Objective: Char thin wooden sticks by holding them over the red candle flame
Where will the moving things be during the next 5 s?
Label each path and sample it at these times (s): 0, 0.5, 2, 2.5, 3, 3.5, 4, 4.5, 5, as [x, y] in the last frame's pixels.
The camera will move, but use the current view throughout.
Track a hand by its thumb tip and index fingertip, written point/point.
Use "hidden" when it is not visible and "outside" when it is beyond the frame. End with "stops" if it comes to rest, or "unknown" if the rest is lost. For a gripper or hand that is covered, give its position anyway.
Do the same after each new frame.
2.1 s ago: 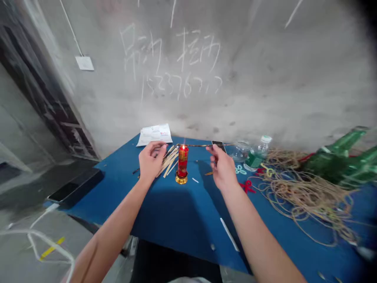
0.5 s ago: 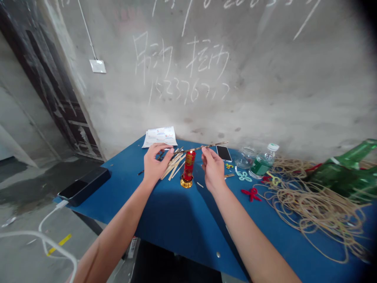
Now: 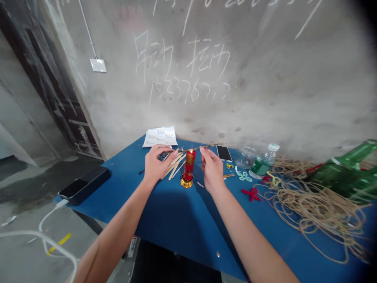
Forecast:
charred wooden stick: [186, 150] [183, 149] [182, 150] [181, 149] [181, 149] [180, 148] [178, 150] [176, 149] [172, 147]
left hand: [176, 152]/[174, 153] [171, 150]/[170, 150] [164, 147]/[162, 147] [161, 146]/[160, 145] [158, 145]/[157, 144] [157, 145]/[156, 144] [155, 142]/[154, 143] [153, 142]/[153, 144] [151, 142]/[151, 143]
right hand: [201, 147]/[201, 154] [206, 147]/[204, 153] [207, 149]/[203, 151] [209, 149]/[205, 152] [210, 148]/[203, 151] [217, 148]/[211, 149] [216, 151]/[211, 150] stops

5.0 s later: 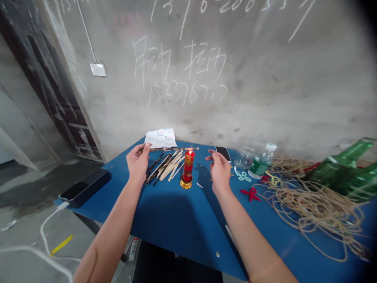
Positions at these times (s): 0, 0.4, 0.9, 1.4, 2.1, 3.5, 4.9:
charred wooden stick: [171, 149] [156, 154] [155, 164] [152, 165] [155, 164] hidden hidden
left hand: [150, 144]/[150, 145] [144, 151]/[143, 155] [151, 165]/[149, 166] [145, 158]/[145, 160] [154, 167]/[152, 167] [155, 168]/[156, 168] [173, 173]/[171, 169]
right hand: [213, 152]/[209, 152] [213, 155]/[209, 154] [213, 157]/[208, 158] [211, 159]/[208, 159] [210, 161]/[207, 159] [210, 161]/[208, 158] [208, 164]/[206, 161]

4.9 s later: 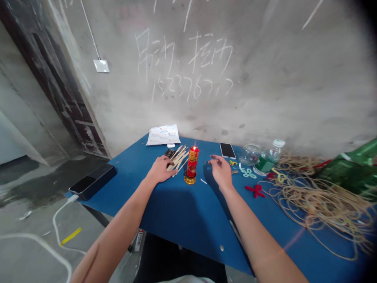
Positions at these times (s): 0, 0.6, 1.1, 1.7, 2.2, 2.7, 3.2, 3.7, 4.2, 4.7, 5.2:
pale flat wooden stick: hidden [177, 155] [209, 125] [224, 124] [217, 136] [207, 140] [212, 144] [219, 143] [223, 142] [226, 140] [233, 138]
red candle with gold base: [192, 165] [192, 165] [192, 165] [192, 165] [192, 165] [192, 165] [192, 165] [193, 166] [203, 169] [215, 173] [217, 173]
left hand: [177, 169]/[175, 165] [166, 159]/[168, 160] [185, 127]/[186, 128] [204, 129]/[203, 126] [191, 139]/[196, 133] [182, 141]/[179, 138] [187, 145]/[187, 141] [189, 180]/[195, 171] [200, 186]/[205, 174] [215, 192]/[215, 178] [217, 177]/[214, 166]
right hand: [212, 160]/[210, 157] [214, 159]/[212, 155] [236, 116]/[233, 112] [258, 123]/[250, 122] [247, 137]/[240, 138] [234, 143]/[231, 149] [240, 147]/[235, 152] [244, 147]/[240, 152] [249, 145]/[244, 151] [254, 144]/[249, 149] [263, 143]/[256, 144]

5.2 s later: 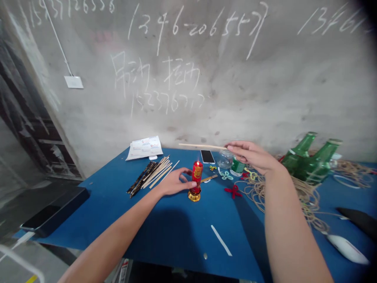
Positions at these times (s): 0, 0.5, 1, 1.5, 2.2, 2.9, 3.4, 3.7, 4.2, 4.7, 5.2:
pale flat wooden stick: [205, 146] [224, 152] [221, 160] [222, 164] [224, 164] [227, 165] [225, 164] [224, 164] [222, 164] stops
left hand: [195, 185]/[194, 174] [185, 162]/[187, 155] [185, 165]/[192, 157] [187, 169]/[193, 161] [188, 170]/[196, 162] [169, 172]/[172, 175] stops
right hand: [227, 149]/[224, 149] [247, 161]/[243, 160] [245, 166]/[243, 165] [245, 166]/[244, 166] [247, 167]/[245, 166] [247, 168]/[246, 167] [246, 168]/[244, 167] [245, 168]/[244, 166] [240, 168]/[239, 167] [238, 167]/[237, 167] [237, 167]/[236, 167]

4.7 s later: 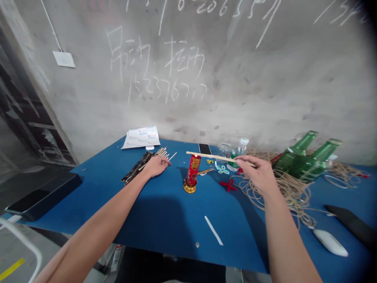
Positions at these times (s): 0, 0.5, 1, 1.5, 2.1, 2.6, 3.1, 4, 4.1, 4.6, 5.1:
pale flat wooden stick: [219, 157] [218, 157] [216, 157] [214, 157] [212, 157] [211, 157] [210, 156] [207, 156] [206, 156] [206, 154] [208, 153]
right hand: [236, 161]/[235, 161] [236, 161]/[234, 161] [234, 161]/[232, 161] [232, 161]/[231, 161] [229, 161]/[228, 161] [228, 161]/[227, 161] [227, 161]/[226, 161] [223, 161]/[222, 161] [222, 161]/[221, 162] [224, 158]/[221, 161] [228, 157]/[227, 165]

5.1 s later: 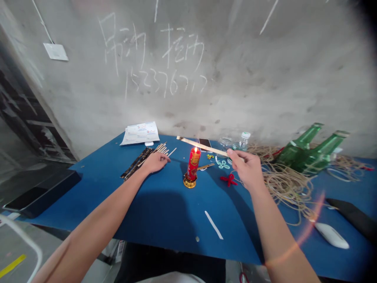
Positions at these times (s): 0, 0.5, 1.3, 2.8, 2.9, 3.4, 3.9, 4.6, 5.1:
pale flat wooden stick: [208, 148] [212, 149] [219, 150] [221, 153] stops
right hand: [228, 151]/[228, 159] [234, 151]/[234, 157] [242, 153]/[241, 153] [239, 156]/[238, 155] stops

